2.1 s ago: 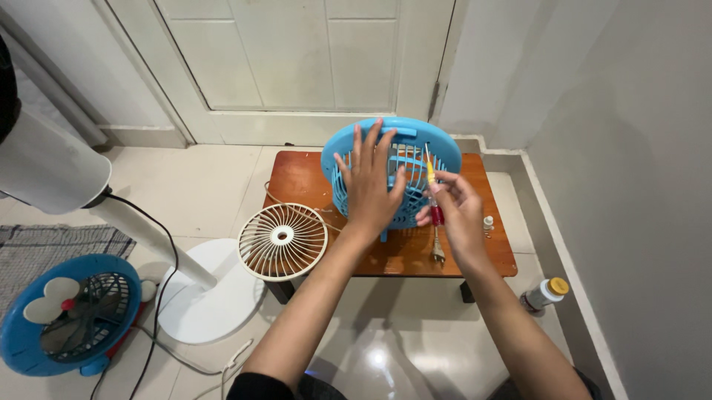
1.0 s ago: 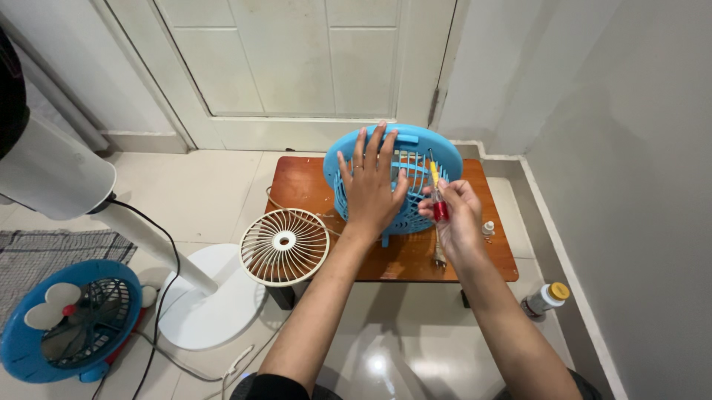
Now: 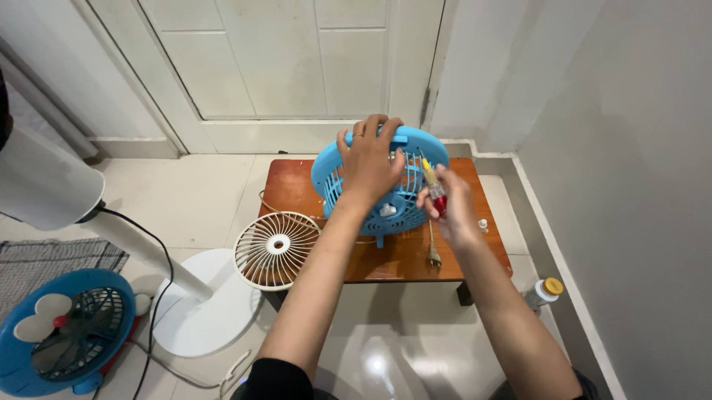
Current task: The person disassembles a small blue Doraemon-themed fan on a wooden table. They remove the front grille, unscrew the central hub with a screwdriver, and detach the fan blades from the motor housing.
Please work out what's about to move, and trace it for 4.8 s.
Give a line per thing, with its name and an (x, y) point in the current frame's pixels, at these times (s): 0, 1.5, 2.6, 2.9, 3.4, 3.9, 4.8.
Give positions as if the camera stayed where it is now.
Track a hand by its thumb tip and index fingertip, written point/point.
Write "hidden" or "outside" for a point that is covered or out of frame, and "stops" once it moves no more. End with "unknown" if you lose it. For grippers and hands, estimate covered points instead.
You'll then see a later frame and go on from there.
red and yellow screwdriver: (433, 182) (427, 169) (427, 171) (430, 186) (427, 183) (431, 183) (426, 167)
right hand: (439, 167)/(425, 179) (428, 164)/(417, 176) (422, 174)/(434, 178) (434, 164)/(414, 175) (435, 170)/(409, 172) (435, 170)/(423, 180) (422, 173)/(433, 173)

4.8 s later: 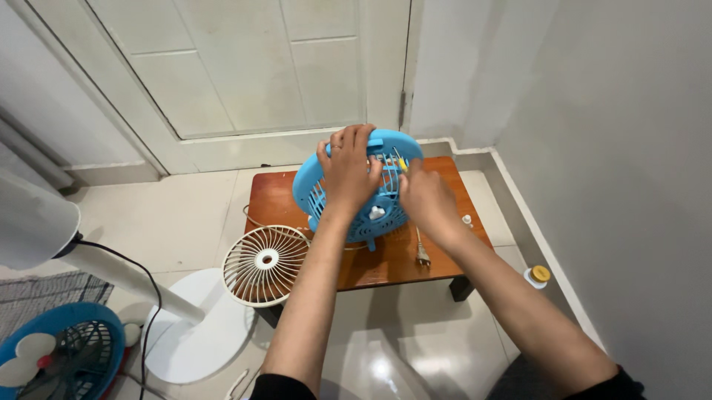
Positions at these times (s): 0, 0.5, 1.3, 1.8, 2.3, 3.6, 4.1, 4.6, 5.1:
right hand: (403, 177)/(414, 176) (414, 168)/(408, 181) (408, 171)/(404, 184) (419, 171)/(411, 186) (410, 177)/(423, 178) (407, 180)/(421, 189) (417, 167)/(410, 183) (408, 181)/(421, 185) (420, 168)/(408, 184)

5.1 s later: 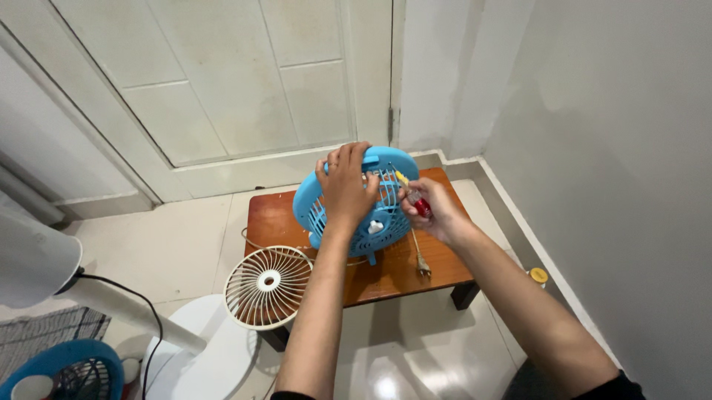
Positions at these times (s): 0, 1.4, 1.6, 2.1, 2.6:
right hand: (414, 182)/(403, 198) (410, 184)/(406, 199) (407, 183)/(406, 200) (406, 196)/(421, 187) (409, 187)/(409, 208)

